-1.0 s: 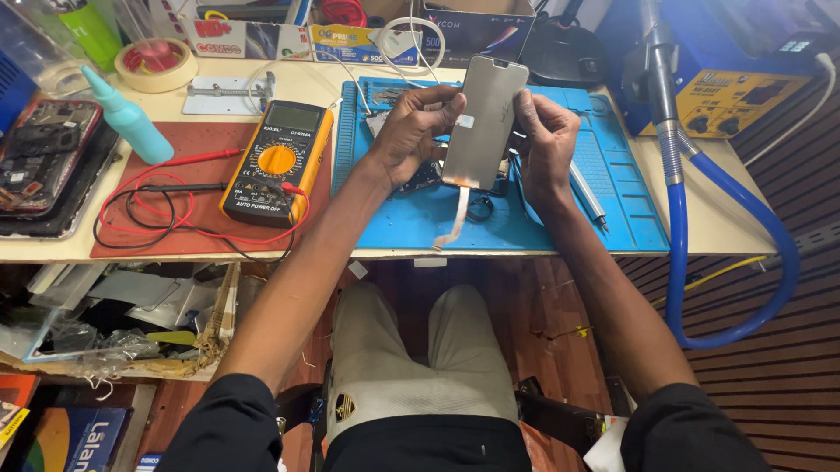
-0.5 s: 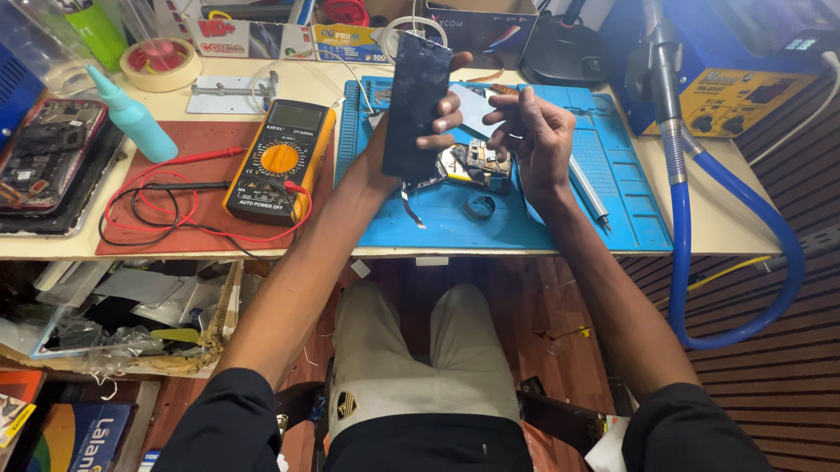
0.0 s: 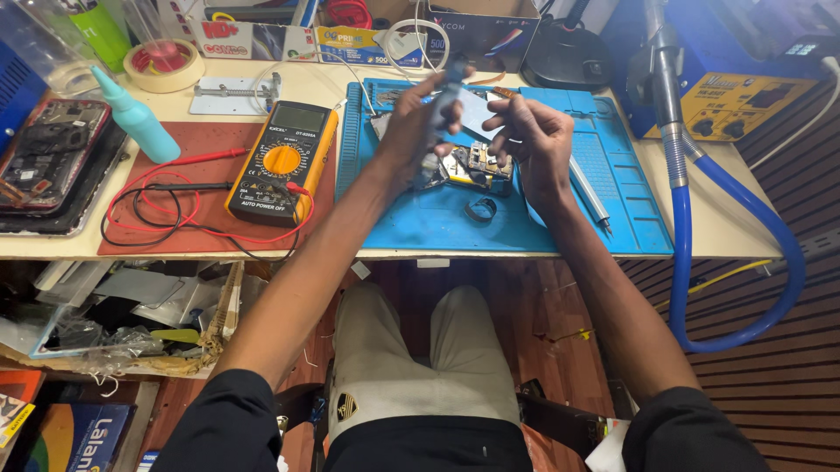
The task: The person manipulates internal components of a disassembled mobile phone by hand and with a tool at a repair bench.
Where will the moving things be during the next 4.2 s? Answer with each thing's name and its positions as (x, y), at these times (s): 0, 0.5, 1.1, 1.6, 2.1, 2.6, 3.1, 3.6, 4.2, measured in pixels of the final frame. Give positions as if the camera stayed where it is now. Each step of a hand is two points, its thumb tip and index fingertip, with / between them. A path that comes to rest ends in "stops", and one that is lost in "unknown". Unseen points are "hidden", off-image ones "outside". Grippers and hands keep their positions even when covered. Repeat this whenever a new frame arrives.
phone display panel with flex cable: (440, 122) (461, 119) (464, 117) (465, 116) (464, 115) (466, 115) (465, 116) (465, 118) (465, 124)
left hand: (455, 98)/(469, 72) (439, 82)/(448, 73) (442, 82)/(455, 83) (442, 82)/(463, 86) (441, 82)/(466, 87) stops
right hand: (517, 100)/(491, 107) (491, 119)/(484, 109) stops

